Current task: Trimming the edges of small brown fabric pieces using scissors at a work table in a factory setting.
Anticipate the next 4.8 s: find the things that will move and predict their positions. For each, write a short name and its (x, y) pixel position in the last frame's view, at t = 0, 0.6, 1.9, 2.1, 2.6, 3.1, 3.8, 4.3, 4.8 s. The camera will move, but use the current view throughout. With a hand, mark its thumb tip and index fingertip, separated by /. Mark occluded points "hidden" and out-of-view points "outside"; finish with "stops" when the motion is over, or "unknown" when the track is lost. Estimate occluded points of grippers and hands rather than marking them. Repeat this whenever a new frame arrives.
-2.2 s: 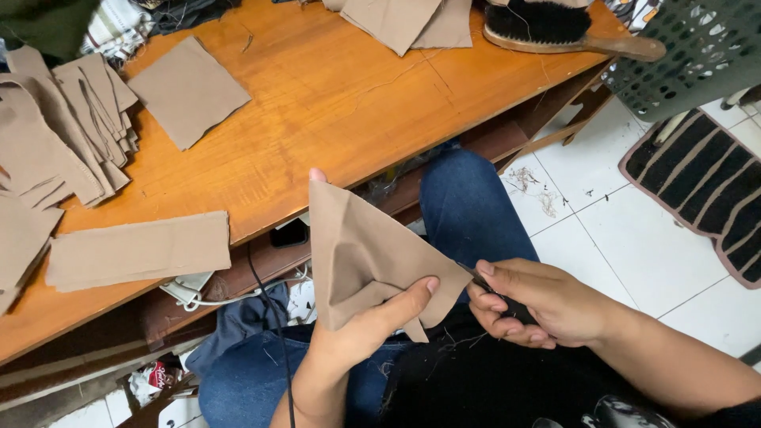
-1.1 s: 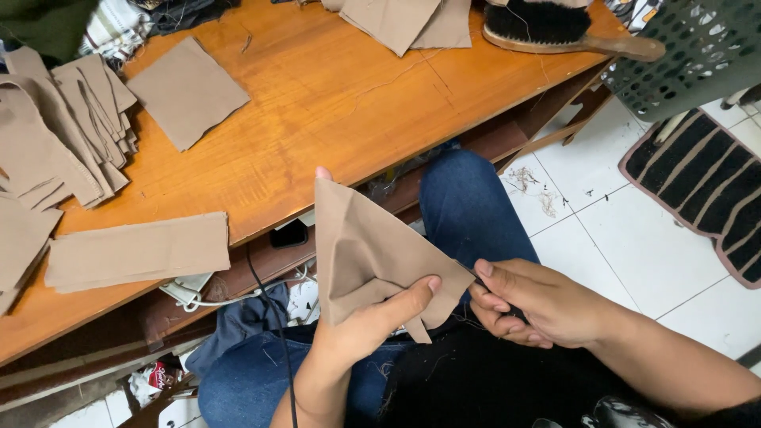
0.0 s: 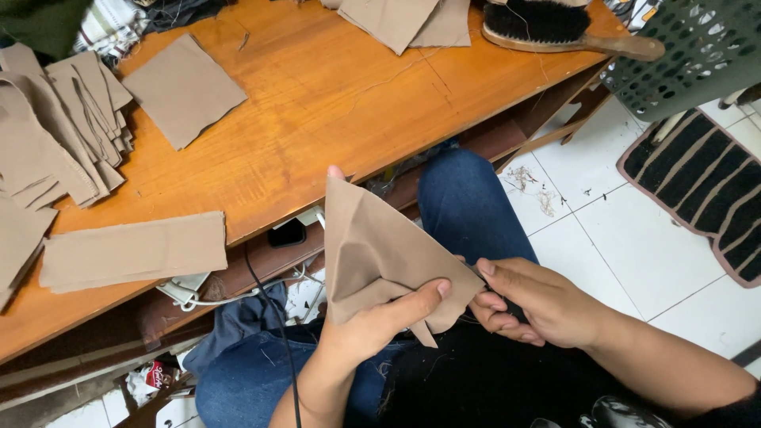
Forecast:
left hand: (441, 283)/(326, 175) (442, 281)/(328, 177) (450, 286)/(378, 195) (452, 287)/(403, 209) (452, 288)/(443, 237) (452, 283)/(360, 179) (453, 286)/(391, 187) (451, 283)/(346, 177) (455, 283)/(364, 177)
right hand: (478, 259)/(503, 309) (480, 258)/(506, 310) (476, 255)/(499, 312) (476, 255)/(501, 313) (480, 258)/(500, 307) (481, 257)/(504, 308) (477, 255)/(483, 310) (478, 251)/(500, 303) (477, 252)/(506, 304)

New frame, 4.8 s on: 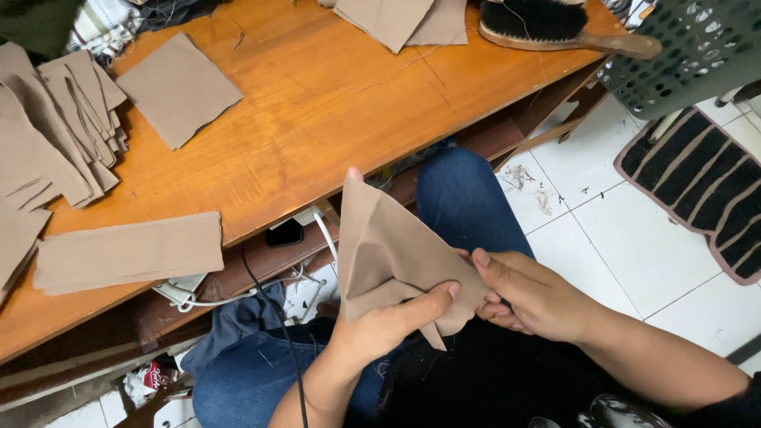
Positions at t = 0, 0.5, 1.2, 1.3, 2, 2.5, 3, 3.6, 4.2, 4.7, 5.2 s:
brown fabric piece: (401, 258) (396, 255) (410, 286) (410, 289) (411, 272) (398, 259) (409, 268) (406, 271) (420, 274) stops
small black thread snips: (502, 301) (499, 297) (510, 318) (511, 324) (511, 320) hidden hidden (513, 313) hidden hidden (510, 312)
left hand: (452, 283)/(361, 176) (446, 279)/(348, 176) (470, 320)/(360, 186) (468, 326)/(356, 190) (464, 311)/(461, 268) (465, 304)/(463, 262) (473, 307)/(393, 184) (472, 308)/(365, 185) (474, 309)/(388, 185) (476, 307)/(375, 183) (475, 309)/(378, 182)
right hand: (474, 252)/(504, 303) (472, 248)/(481, 301) (490, 268)/(498, 336) (488, 273)/(503, 338) (484, 265)/(510, 331) (488, 265)/(508, 328) (483, 266)/(486, 326) (484, 261)/(513, 329) (484, 260)/(469, 321) (484, 260)/(468, 318) (481, 258)/(491, 329)

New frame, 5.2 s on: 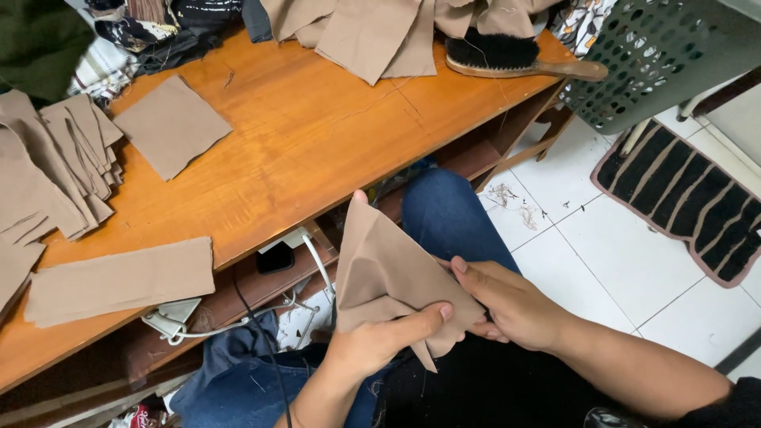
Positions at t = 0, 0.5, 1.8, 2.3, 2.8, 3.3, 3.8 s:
small black thread snips: (483, 309) hidden (477, 295) (477, 294) (477, 293) (477, 292) hidden
left hand: (445, 302)/(354, 194) (447, 301)/(356, 194) (453, 306)/(370, 194) stops
right hand: (453, 260)/(468, 327) (454, 259)/(444, 321) (456, 253)/(410, 260) stops

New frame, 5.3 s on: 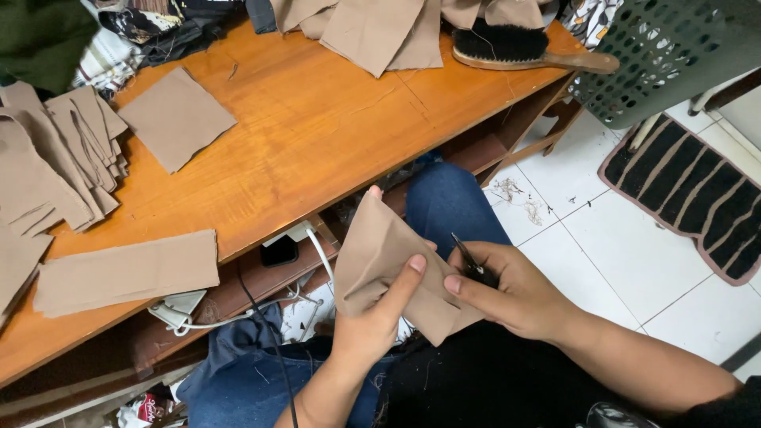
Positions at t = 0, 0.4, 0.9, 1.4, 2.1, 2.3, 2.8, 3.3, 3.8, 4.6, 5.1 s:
small black thread snips: (476, 269) (479, 278) (481, 284) (479, 300) (476, 298) (476, 298) (475, 298) (476, 295) stops
left hand: (419, 259)/(376, 192) (427, 263)/(383, 202) (426, 263)/(409, 253) (433, 269)/(423, 252) (436, 269)/(432, 251) (435, 270)/(432, 250) (435, 271)/(431, 254) (435, 271)/(431, 252) (441, 275)/(429, 257) (442, 274)/(430, 263) (447, 279)/(440, 267)
right hand: (443, 280)/(462, 295) (447, 290)/(474, 302) (484, 250)/(454, 289) (463, 259)/(438, 301) (459, 254)/(453, 303) (459, 252)/(458, 302) (457, 252)/(461, 300) (458, 255)/(460, 303) (460, 249)/(454, 296) (458, 247)/(451, 296) (463, 250)/(472, 301)

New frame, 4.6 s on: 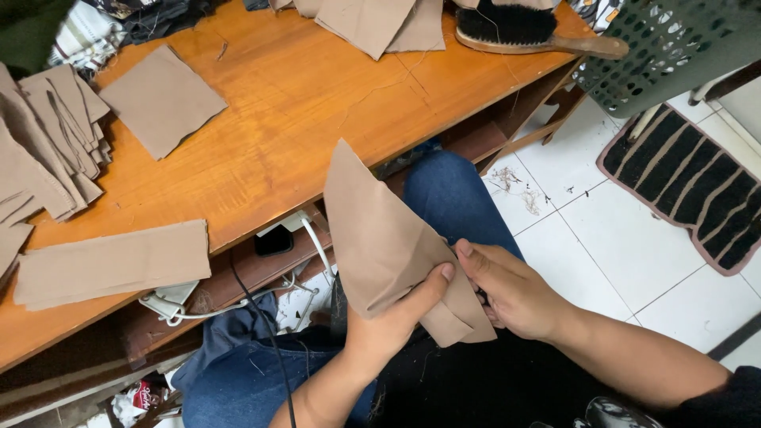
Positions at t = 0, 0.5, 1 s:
brown fabric piece: (394, 251) (402, 253) (408, 257)
right hand: (460, 241)/(452, 291) (466, 244)/(474, 296) (463, 240)/(470, 290)

